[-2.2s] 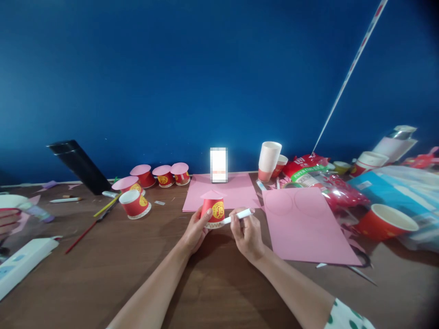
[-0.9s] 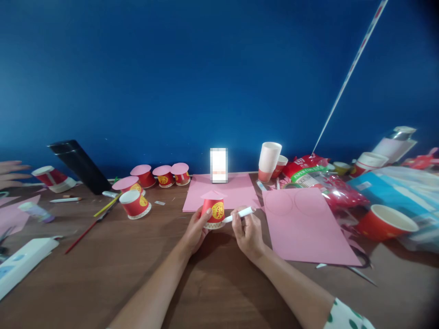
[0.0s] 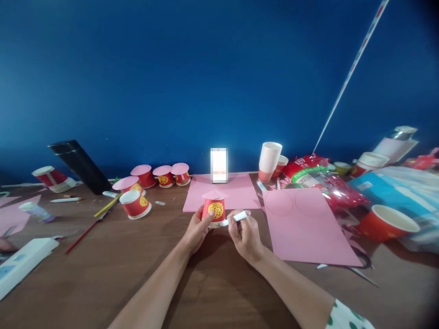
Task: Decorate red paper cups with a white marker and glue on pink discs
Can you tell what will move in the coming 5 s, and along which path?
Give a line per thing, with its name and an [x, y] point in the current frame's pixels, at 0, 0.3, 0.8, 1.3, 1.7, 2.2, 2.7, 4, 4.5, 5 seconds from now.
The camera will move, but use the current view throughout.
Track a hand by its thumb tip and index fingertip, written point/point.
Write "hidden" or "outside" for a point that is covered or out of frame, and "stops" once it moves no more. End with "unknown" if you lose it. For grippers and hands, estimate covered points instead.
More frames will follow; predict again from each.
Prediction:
red paper cup with pink disc: [215, 210] [215, 211] [215, 211] [215, 211] [215, 211] [213, 210] [214, 211] [206, 208] stops
left hand: [213, 210]/[216, 204] [214, 212]/[216, 204] [214, 211]/[217, 204] [213, 210]/[216, 204] [213, 211]/[217, 204] [211, 210]/[214, 203] [211, 210]/[213, 201] [197, 203]/[213, 205] [198, 205]/[210, 202] [194, 203]/[209, 204]

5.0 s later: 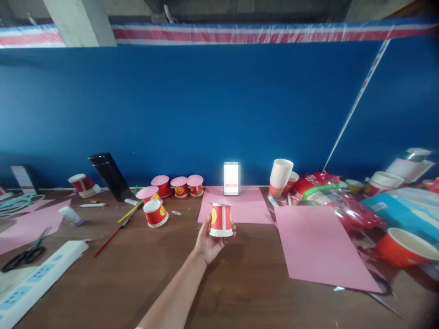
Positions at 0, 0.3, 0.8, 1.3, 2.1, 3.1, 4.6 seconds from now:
white marker: hidden hidden [263, 230] [253, 240] stops
left hand: [213, 215]/[226, 217] [210, 214]/[227, 219] [213, 214]/[226, 217] [218, 216]/[225, 217] [221, 216]/[227, 219] stops

